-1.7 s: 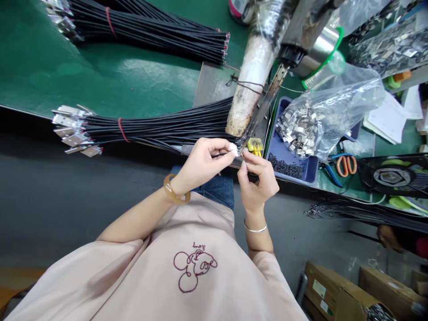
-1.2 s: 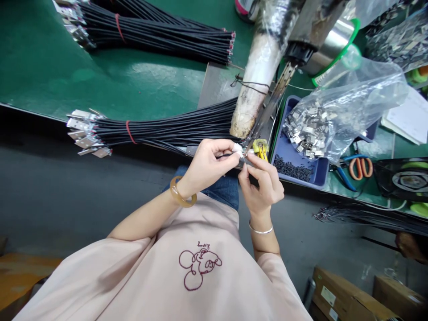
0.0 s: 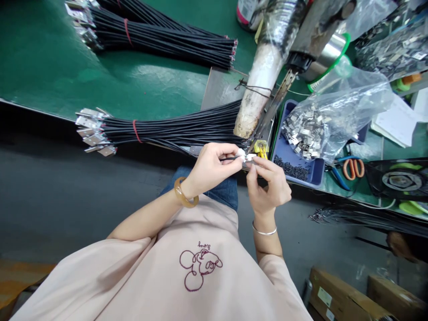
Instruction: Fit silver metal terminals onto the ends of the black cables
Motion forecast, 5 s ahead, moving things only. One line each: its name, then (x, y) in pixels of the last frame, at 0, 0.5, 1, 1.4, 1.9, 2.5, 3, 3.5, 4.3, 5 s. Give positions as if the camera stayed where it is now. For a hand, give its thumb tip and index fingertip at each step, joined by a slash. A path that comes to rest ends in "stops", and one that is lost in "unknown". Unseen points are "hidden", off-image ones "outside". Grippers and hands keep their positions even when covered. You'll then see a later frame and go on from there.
silver metal terminal: (249, 158) (251, 156) (250, 154) (250, 156) (250, 154) (250, 158) (252, 167) (249, 169) (249, 177) (248, 158)
left hand: (243, 161)/(244, 166) (243, 158)/(243, 163) (245, 155)/(245, 161) (244, 158)/(244, 161) (246, 156)/(245, 158) (245, 158)/(243, 161) (240, 165)/(234, 178) (244, 173)/(243, 176) (241, 178)/(242, 181) (242, 164)/(240, 168)
right hand: (251, 167)/(251, 169) (250, 162)/(250, 165) (252, 162)/(251, 167) (252, 164)/(251, 166) (251, 159)/(248, 163) (249, 164)/(249, 167) (252, 172)/(253, 174) (287, 184)/(284, 184) (274, 170)/(274, 173) (287, 159)/(288, 162)

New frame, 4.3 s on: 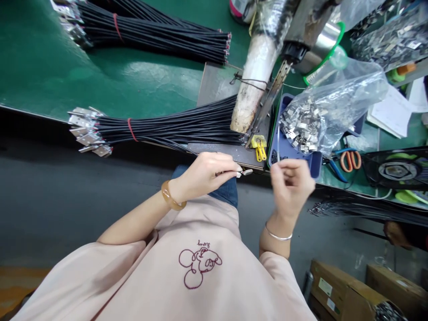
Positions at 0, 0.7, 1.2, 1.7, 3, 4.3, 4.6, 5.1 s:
silver metal terminal: (247, 172) (246, 153) (246, 156) (244, 158) (248, 153) (232, 176) stops
left hand: (240, 173)/(241, 177) (240, 160)/(238, 163) (238, 160)/(233, 162) (237, 163)/(234, 164) (241, 151)/(240, 155) (232, 144)/(232, 149) (234, 166)/(234, 170) (237, 160)/(237, 162)
right hand: (272, 164)/(272, 167) (285, 153)/(286, 156) (252, 155)/(248, 159) (248, 155)/(243, 162) (251, 155)/(252, 159) (295, 173)/(293, 170) (300, 147)/(302, 150) (293, 149)/(298, 155)

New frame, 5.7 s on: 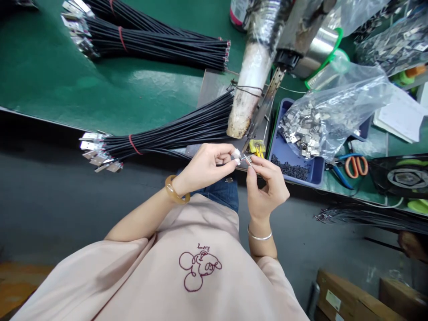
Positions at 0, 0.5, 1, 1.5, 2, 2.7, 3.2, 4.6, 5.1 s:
left hand: (239, 163)/(236, 167) (241, 162)/(240, 168) (238, 164)/(238, 168) (239, 164)/(237, 167) (242, 162)/(241, 166) (240, 158)/(234, 167) (242, 155)/(236, 160) (238, 161)/(238, 168) (238, 158)/(238, 166)

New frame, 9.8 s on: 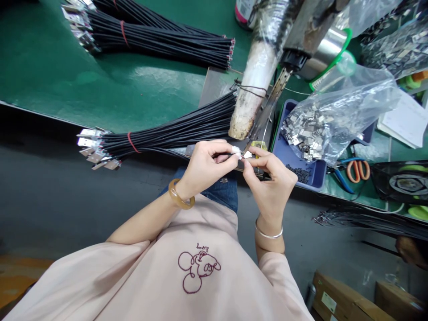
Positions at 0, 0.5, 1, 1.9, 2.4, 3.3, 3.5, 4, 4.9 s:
silver metal terminal: (247, 154) (247, 155) (248, 162) (242, 172) (245, 169) (246, 158) (243, 162) (243, 162) (246, 159)
left hand: (238, 156)/(239, 163) (238, 158)/(239, 163) (240, 163)/(238, 167) (232, 176)/(231, 183) (235, 175)/(236, 177) (238, 166)/(236, 165) (237, 168)/(233, 168) (236, 168)/(232, 170) (241, 159)/(237, 164)
right hand: (248, 162)/(244, 165) (247, 163)/(244, 166) (250, 170)/(250, 171) (239, 177)/(238, 178) (288, 169)/(286, 172) (254, 168)/(253, 168) (248, 161)/(242, 166) (244, 163)/(241, 170) (250, 164)/(252, 167)

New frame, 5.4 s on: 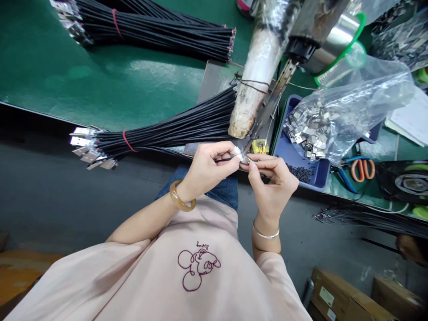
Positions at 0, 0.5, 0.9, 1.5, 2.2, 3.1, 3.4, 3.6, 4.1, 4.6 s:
bundle of black cables with red band: (159, 134) (159, 134) (159, 134) (152, 124) (160, 126) stops
single black cable: (178, 152) (179, 154) (182, 156) (186, 159) hidden hidden hidden hidden hidden hidden
silver metal terminal: (246, 159) (247, 166) (226, 184) stops
silver metal terminal: hidden hidden hidden hidden hidden (297, 160) (246, 162) (244, 162) (239, 163) (252, 158)
left hand: (244, 158)/(238, 165) (239, 164)/(237, 171) (210, 149)/(211, 142) (206, 120)/(193, 120) (229, 148)/(229, 149) (236, 166)/(237, 165) (237, 165)/(237, 167) (238, 166)/(237, 169) (235, 172)/(230, 181) (236, 168)/(233, 172)
right hand: (251, 163)/(251, 167) (254, 166)/(255, 168) (261, 165)/(269, 164) (317, 153)/(302, 152) (309, 154)/(308, 157) (291, 160)/(293, 167) (250, 167)/(246, 168) (244, 166)/(241, 166) (241, 171)/(237, 169) (261, 173)/(258, 168)

